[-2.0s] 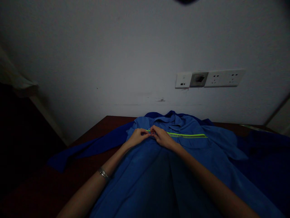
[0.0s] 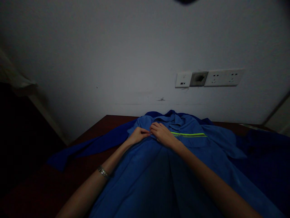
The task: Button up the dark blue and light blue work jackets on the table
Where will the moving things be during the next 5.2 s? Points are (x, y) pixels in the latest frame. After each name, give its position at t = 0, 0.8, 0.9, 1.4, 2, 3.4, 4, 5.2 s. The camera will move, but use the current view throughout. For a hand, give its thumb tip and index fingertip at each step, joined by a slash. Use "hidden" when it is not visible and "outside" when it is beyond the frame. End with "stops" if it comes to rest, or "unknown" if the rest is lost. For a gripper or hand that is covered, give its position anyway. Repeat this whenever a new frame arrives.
right hand: (152, 133)/(150, 133) (153, 132)/(152, 133) (153, 131)/(152, 133) (153, 130)/(152, 132) (153, 132)/(151, 131) (155, 127)/(153, 126) (154, 134)/(152, 133) (153, 134)/(149, 133)

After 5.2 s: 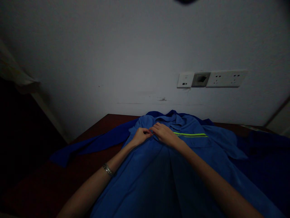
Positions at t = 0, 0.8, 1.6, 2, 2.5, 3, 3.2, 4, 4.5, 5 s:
light blue work jacket with neon stripe: (170, 164) (171, 164) (170, 166) (170, 168) (169, 166) (167, 161) (166, 160) stops
left hand: (152, 135)/(152, 135) (151, 135)/(152, 134) (145, 131)/(147, 130) (137, 131)/(140, 129) (146, 125)/(149, 124) (189, 123)/(192, 122) (193, 120)/(194, 126) (195, 146)/(192, 143) (195, 135)/(197, 129) (193, 131)/(192, 133)
right hand: (155, 133)/(150, 133) (154, 133)/(154, 128) (179, 107)/(179, 105) (206, 105)/(205, 103) (202, 145)/(194, 142) (197, 145)/(189, 141) (198, 139)/(192, 138) (199, 133)/(195, 134) (198, 133)/(195, 132) (204, 141)/(198, 140)

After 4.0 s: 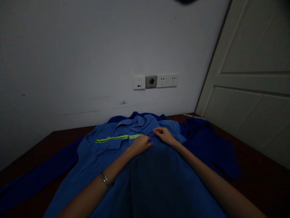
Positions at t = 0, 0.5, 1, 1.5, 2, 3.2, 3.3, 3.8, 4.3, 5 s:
left hand: (153, 145)/(151, 142) (151, 134)/(152, 129) (150, 131)/(150, 133) (148, 133)/(150, 134) (149, 134)/(149, 136) (148, 137)/(151, 136) (148, 137)/(150, 136) (149, 137)/(152, 137) (150, 138)/(153, 139) (151, 138)/(153, 139)
right hand: (154, 132)/(152, 133) (154, 132)/(152, 131) (157, 139)/(154, 138) (155, 143)/(155, 143) (154, 140)/(154, 140) (153, 138)/(154, 138) (153, 138)/(154, 138) (154, 138)/(154, 139) (154, 139)/(154, 139) (155, 139)/(153, 137)

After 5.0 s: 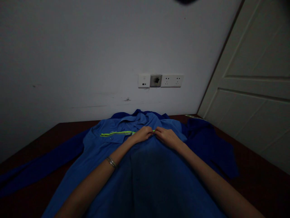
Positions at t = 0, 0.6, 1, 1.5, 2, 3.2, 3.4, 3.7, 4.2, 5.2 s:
light blue work jacket with neon stripe: (133, 163) (133, 164) (134, 165) (133, 166) (133, 167) (132, 174) (132, 174) (133, 173) (134, 167) (134, 165)
left hand: (153, 134)/(155, 135) (152, 133)/(154, 134) (152, 133)/(154, 135) (152, 135)/(155, 136) (153, 137)/(154, 136) (124, 145)/(129, 144) (126, 149)/(130, 147) (129, 151)/(132, 149) (133, 143)/(132, 144) (134, 145)/(135, 145)
right hand: (157, 135)/(155, 134) (158, 136)/(156, 137) (157, 136)/(156, 137) (156, 138)/(155, 137) (157, 140)/(154, 138) (133, 150)/(134, 148) (130, 154)/(133, 150) (139, 151)/(136, 149) (141, 146)/(141, 144) (140, 142)/(139, 142)

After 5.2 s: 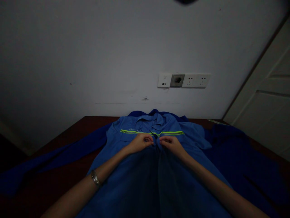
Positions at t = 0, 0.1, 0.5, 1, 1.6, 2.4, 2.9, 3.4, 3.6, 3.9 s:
right hand: (160, 142)/(158, 141) (160, 142)/(158, 142) (163, 139)/(162, 138) (163, 135)/(161, 134) (162, 140)/(160, 134) (161, 141)/(159, 136) (162, 142)/(159, 136) (160, 144)/(157, 137) stops

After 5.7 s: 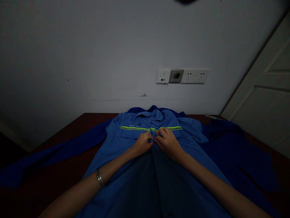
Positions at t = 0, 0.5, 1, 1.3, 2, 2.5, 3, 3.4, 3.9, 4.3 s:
light blue work jacket with neon stripe: (154, 161) (154, 162) (154, 161) (154, 161) (154, 162) (154, 161) (154, 165) (155, 176) (155, 184) (156, 186)
left hand: (152, 142)/(155, 142) (152, 142)/(156, 143) (154, 141)/(155, 139) (151, 141)/(154, 141) (154, 142)/(155, 141) (153, 142)/(155, 141) (151, 144)/(154, 140) (149, 130)/(152, 129) (144, 131)/(147, 129) (139, 142)/(142, 140)
right hand: (156, 141)/(155, 140) (157, 140)/(157, 140) (158, 139)/(157, 139) (157, 139)/(157, 139) (158, 139)/(156, 139) (157, 139)/(156, 140) (157, 137)/(156, 140) (153, 158)/(154, 155) (155, 156)/(152, 152) (158, 161)/(154, 157)

